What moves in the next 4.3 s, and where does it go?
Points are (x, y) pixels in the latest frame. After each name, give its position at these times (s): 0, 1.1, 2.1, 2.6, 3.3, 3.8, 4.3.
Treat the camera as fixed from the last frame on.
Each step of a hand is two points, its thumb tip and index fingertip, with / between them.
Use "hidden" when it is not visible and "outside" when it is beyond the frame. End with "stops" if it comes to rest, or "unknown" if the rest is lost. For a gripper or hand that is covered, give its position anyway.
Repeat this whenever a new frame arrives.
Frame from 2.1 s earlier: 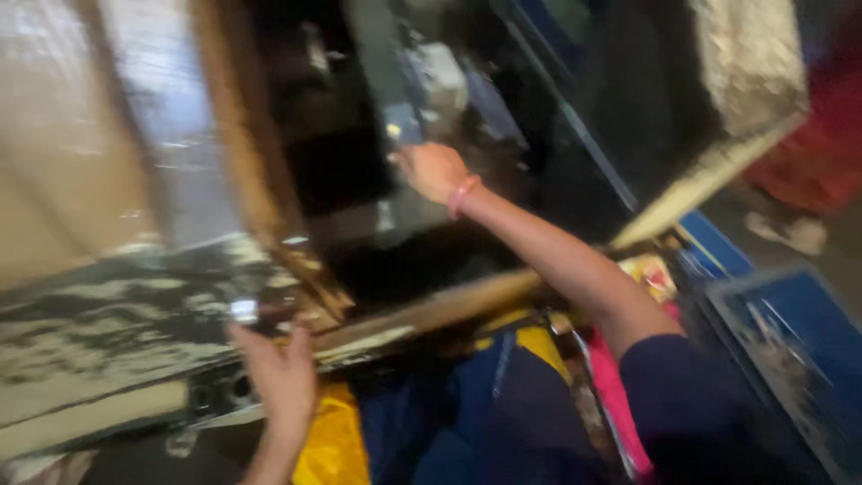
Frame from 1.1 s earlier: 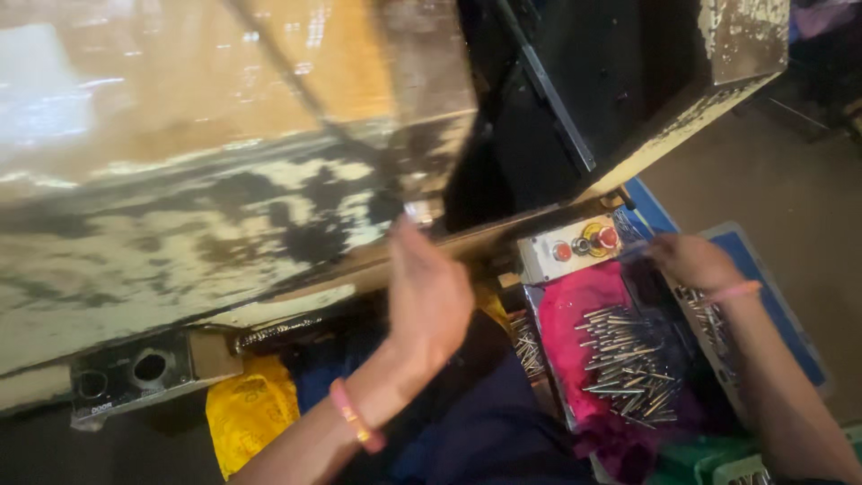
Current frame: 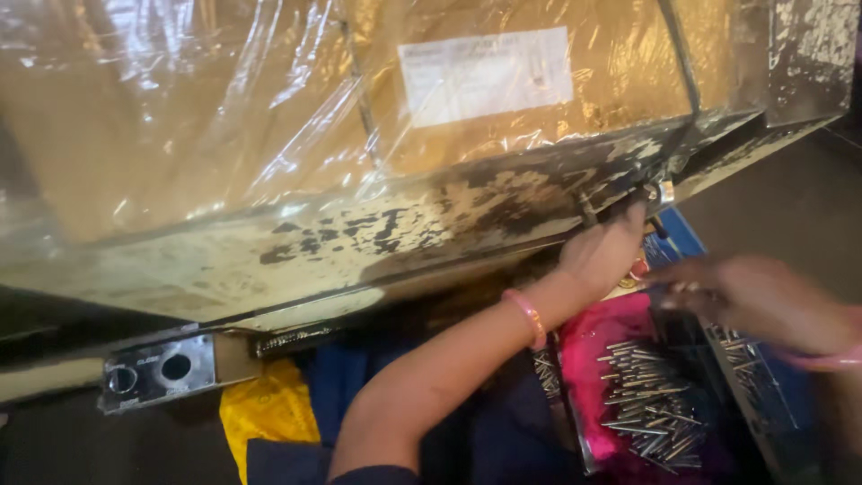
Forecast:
sliding machine door with plastic-covered cardboard: (377, 162) (362, 152) stops
left hand: (629, 243)/(629, 213) (280, 182)/(267, 111) (283, 181)/(266, 111) (285, 182)/(271, 117) stops
right hand: (673, 302)/(657, 279) (614, 92)/(621, 85) (640, 99)/(629, 73) (638, 105)/(617, 56) (627, 117)/(612, 45) stops

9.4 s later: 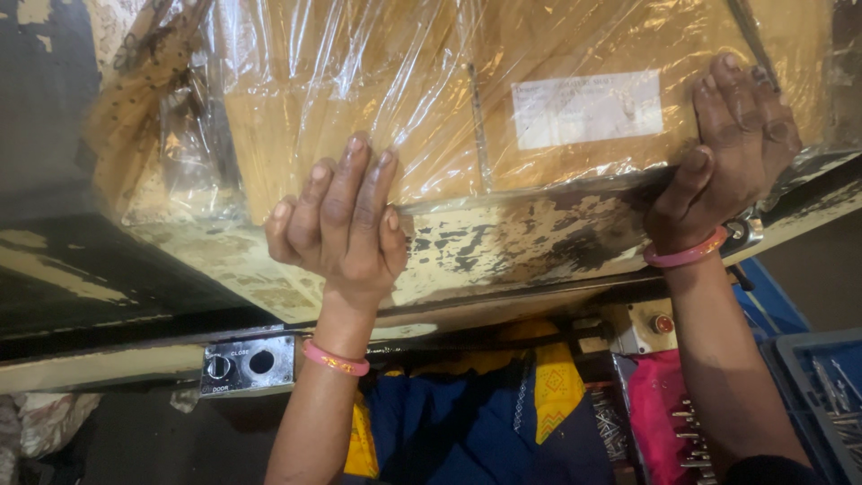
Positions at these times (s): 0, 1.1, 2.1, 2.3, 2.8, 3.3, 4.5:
sliding machine door with plastic-covered cardboard: (465, 176) (465, 176) (465, 176) (465, 176) (444, 147) (347, 160) (22, 89)
thin steel shaft: hidden hidden hidden hidden (724, 340) (698, 323) (428, 45)
left hand: (394, 211)/(386, 153) (445, 254)/(436, 211) (718, 234)/(706, 206) (706, 240)/(680, 207) (718, 238)/(704, 232) (626, 257)/(614, 256) (331, 310)/(330, 307)
right hand: (703, 146)/(691, 82) (674, 194)/(690, 134) (714, 395)/(704, 385) (713, 384)/(708, 373) (712, 347)/(705, 333) (706, 335)/(692, 318) (419, 35)/(427, 30)

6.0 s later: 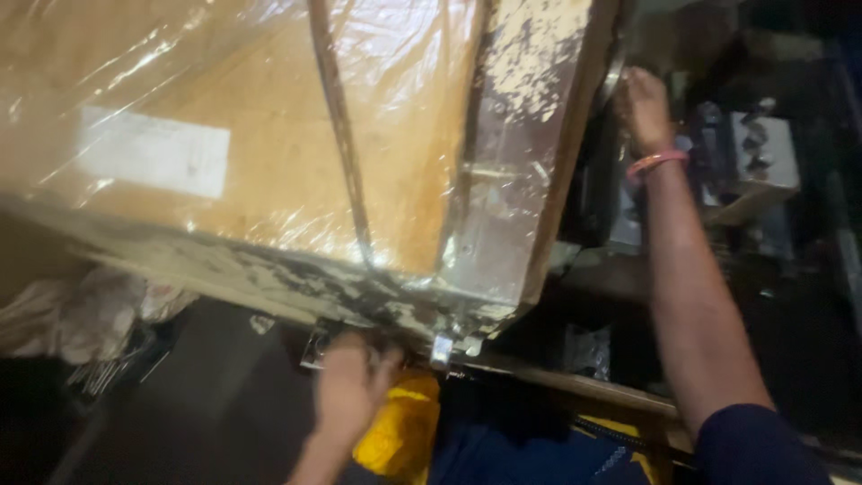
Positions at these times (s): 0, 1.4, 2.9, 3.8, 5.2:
sliding machine door with plastic-covered cardboard: (202, 175) (202, 175) (574, 247) (589, 305) (589, 305)
left hand: (389, 363)/(369, 339) (327, 339)/(324, 309) (690, 452)/(672, 386) (818, 470)/outside (621, 333)/(624, 243)
right hand: (624, 69)/(618, 91) (581, 74)/(571, 102) outside outside outside

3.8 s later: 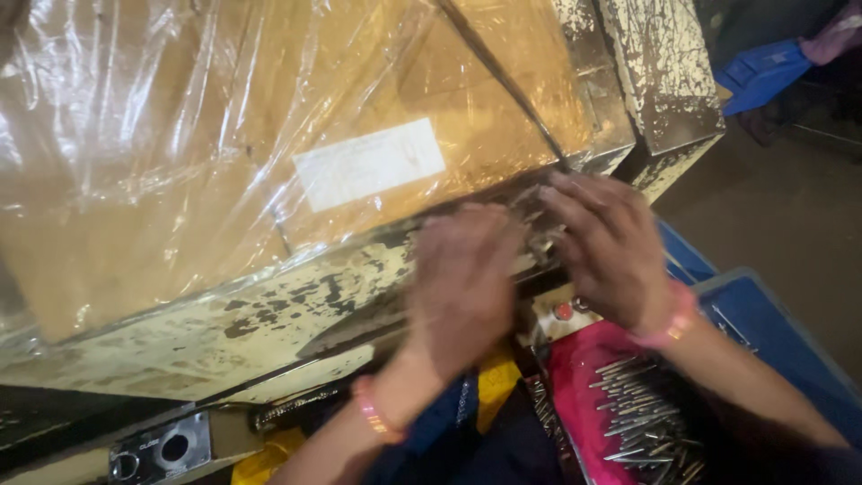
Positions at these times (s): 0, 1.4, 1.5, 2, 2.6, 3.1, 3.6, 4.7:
left hand: (491, 268)/(504, 224) (304, 233)/(282, 171) (306, 232)/(283, 171) (298, 232)/(282, 171) (307, 227)/(285, 168) (306, 226)/(284, 171) (301, 235)/(280, 171) (300, 240)/(281, 172)
right hand: (560, 238)/(556, 194) (460, 188)/(454, 115) (461, 191)/(454, 116) (470, 193)/(457, 116) (474, 193)/(462, 116) stops

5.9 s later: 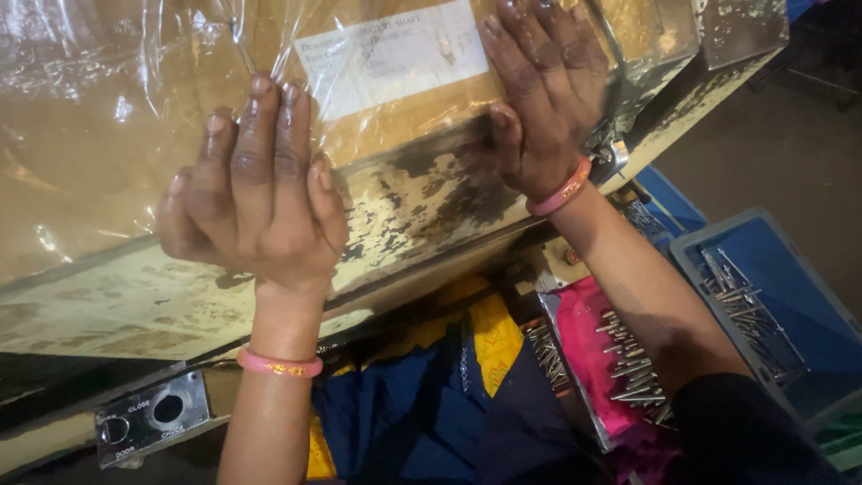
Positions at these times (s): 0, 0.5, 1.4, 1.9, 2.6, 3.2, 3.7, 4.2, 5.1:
sliding machine door with plastic-covered cardboard: (290, 162) (290, 162) (290, 162) (290, 162) (290, 162) (322, 143) (247, 146) (56, 229) outside
left hand: (314, 164)/(286, 89) (315, 164)/(288, 95) (292, 155)/(264, 90) (322, 178)/(308, 117) (597, 203)/(578, 173) (593, 180)/(569, 165) (561, 187)/(547, 180) (301, 293)/(309, 300) (264, 315)/(271, 323)
right hand: (502, 101)/(491, 24) (503, 99)/(489, 23) (468, 116)/(495, 50) (550, 240)/(545, 227) (612, 304)/(607, 299) (614, 300)/(608, 289) (610, 298)/(610, 293) (604, 304)/(610, 297) (338, 104)/(333, 109)

